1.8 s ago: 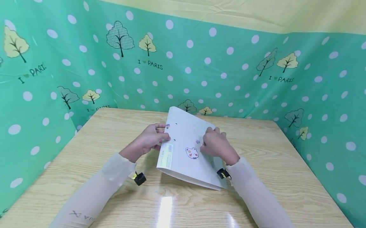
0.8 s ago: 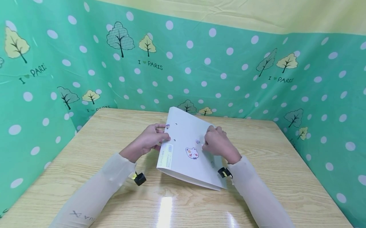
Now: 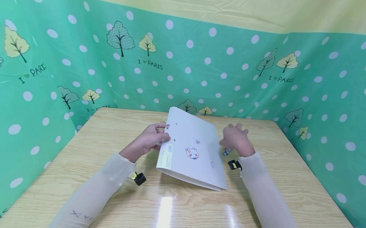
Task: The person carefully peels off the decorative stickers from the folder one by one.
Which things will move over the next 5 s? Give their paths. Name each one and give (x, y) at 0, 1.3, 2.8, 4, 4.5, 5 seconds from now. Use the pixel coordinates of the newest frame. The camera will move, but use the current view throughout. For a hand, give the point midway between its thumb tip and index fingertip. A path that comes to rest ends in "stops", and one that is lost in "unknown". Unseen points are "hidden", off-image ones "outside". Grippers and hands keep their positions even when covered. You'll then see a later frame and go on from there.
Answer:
right hand: (223, 145) (224, 146) (195, 144) (196, 144) (195, 143) (198, 140)

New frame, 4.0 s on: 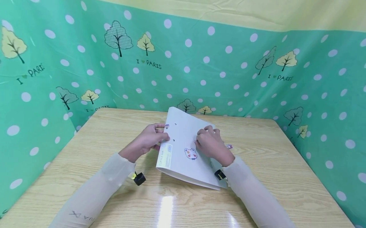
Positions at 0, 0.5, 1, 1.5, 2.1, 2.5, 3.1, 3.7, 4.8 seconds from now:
right hand: (195, 143) (194, 143) (197, 139) (205, 138) (222, 139) (224, 144) (222, 145) (211, 141) (185, 152)

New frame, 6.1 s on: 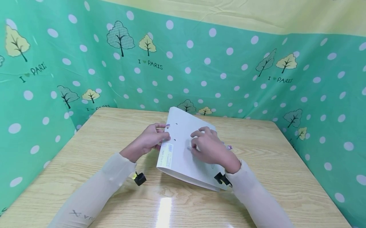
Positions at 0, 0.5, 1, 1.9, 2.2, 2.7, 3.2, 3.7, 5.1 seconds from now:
white cat-face sticker: (190, 149) (200, 139) (212, 131) (226, 122) (230, 120) stops
right hand: (191, 152) (199, 143) (211, 135) (218, 133) (213, 144) (208, 159) (208, 165) (207, 164) (206, 170)

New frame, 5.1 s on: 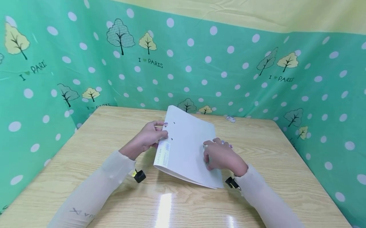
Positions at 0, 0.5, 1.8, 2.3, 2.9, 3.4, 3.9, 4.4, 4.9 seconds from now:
white folder: (188, 148) (188, 148) (189, 148) (189, 147) (188, 147) (188, 146) (191, 143) (193, 139) (190, 138)
small white oval sticker: (208, 164) (207, 165) (226, 146) hidden hidden hidden hidden hidden hidden
left hand: (163, 130) (164, 130) (164, 130) (164, 130) (164, 129) (167, 130) (169, 126) (172, 121) (171, 118)
right hand: (206, 169) (206, 170) (226, 150) (222, 147) (207, 145) (200, 150) (200, 150) (200, 146) (194, 121)

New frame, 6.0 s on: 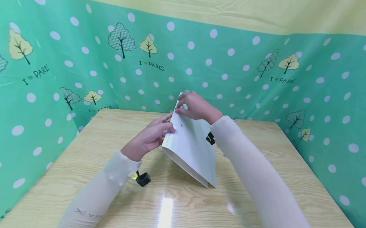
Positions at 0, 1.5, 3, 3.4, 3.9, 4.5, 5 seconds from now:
white folder: (190, 141) (190, 141) (189, 141) (188, 141) (188, 141) (187, 133) (183, 131)
small round pink sticker: (176, 110) (214, 113) (226, 139) stops
left hand: (172, 121) (170, 122) (169, 122) (169, 122) (170, 122) (173, 114) (179, 110)
right hand: (174, 110) (212, 115) (217, 133) (203, 128) (194, 132) (191, 128) (186, 127)

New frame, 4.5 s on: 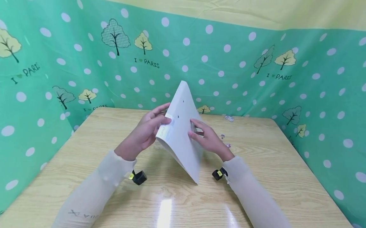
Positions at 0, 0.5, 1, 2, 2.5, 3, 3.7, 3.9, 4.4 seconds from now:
white folder: (182, 132) (179, 129) (184, 133) (184, 134) (180, 138) (178, 143) stops
left hand: (168, 112) (174, 108) (192, 109) (197, 133) (188, 146) (185, 155) (185, 158) (185, 158) (172, 135)
right hand: (187, 126) (182, 125) (185, 124) (201, 118) (197, 126) (198, 136) (201, 140) stops

